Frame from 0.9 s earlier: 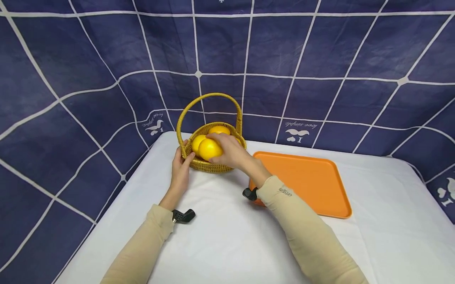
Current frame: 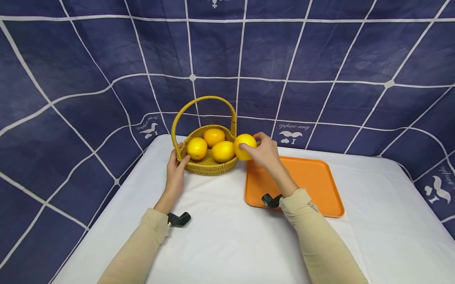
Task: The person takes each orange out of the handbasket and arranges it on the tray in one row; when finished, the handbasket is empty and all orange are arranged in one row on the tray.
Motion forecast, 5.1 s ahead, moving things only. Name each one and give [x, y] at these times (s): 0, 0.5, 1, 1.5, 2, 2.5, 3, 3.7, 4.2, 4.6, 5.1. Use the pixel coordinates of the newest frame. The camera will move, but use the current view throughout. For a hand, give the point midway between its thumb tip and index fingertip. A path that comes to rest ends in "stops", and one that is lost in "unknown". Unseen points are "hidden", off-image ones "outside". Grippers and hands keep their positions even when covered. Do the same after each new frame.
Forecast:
orange: [245, 147] [256, 156] stops
orange: [223, 151] [223, 151] [223, 151] [223, 151] [223, 151] [222, 151] [219, 153] [226, 143] [253, 138] [275, 146] [278, 158]
right hand: [244, 142] [258, 149] [263, 145] [263, 140] [237, 136] [218, 144] [213, 152] [219, 140] [248, 131] [273, 137] [279, 151]

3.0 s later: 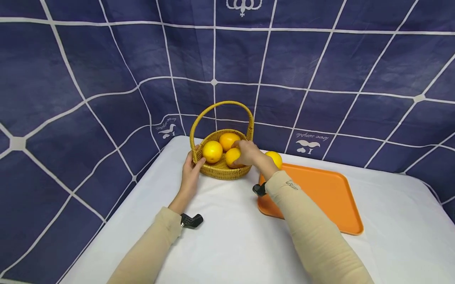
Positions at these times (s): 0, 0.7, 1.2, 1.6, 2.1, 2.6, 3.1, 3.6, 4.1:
orange: [235, 158] [243, 148] [270, 145] [293, 154] [295, 167] stops
right hand: [229, 156] [236, 144] [266, 138] [291, 145] [296, 160] [293, 151] [265, 143] [231, 140] [211, 146]

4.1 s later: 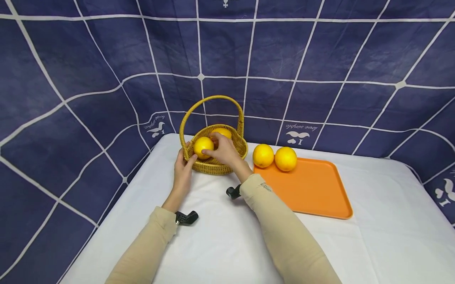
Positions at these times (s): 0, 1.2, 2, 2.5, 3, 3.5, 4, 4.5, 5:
orange: [204, 148] [213, 143] [278, 143] [313, 148] [309, 161] stops
right hand: [202, 143] [208, 143] [275, 141] [313, 145] [309, 158] [309, 155] [300, 148] [253, 143] [225, 133]

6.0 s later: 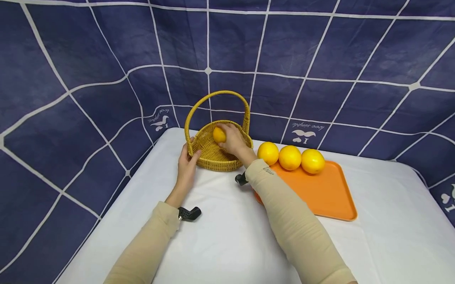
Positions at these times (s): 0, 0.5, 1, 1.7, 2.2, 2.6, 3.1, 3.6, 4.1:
darker orange: [221, 135] [226, 137] [242, 130] [323, 144] [336, 160] [336, 165] stops
left hand: [192, 144] [192, 145] [192, 144] [192, 144] [192, 144] [192, 144] [193, 144] [192, 144] [187, 132]
right hand: [214, 134] [218, 135] [234, 127] [320, 138] [338, 154] [339, 157] [339, 158] [349, 160] [365, 174]

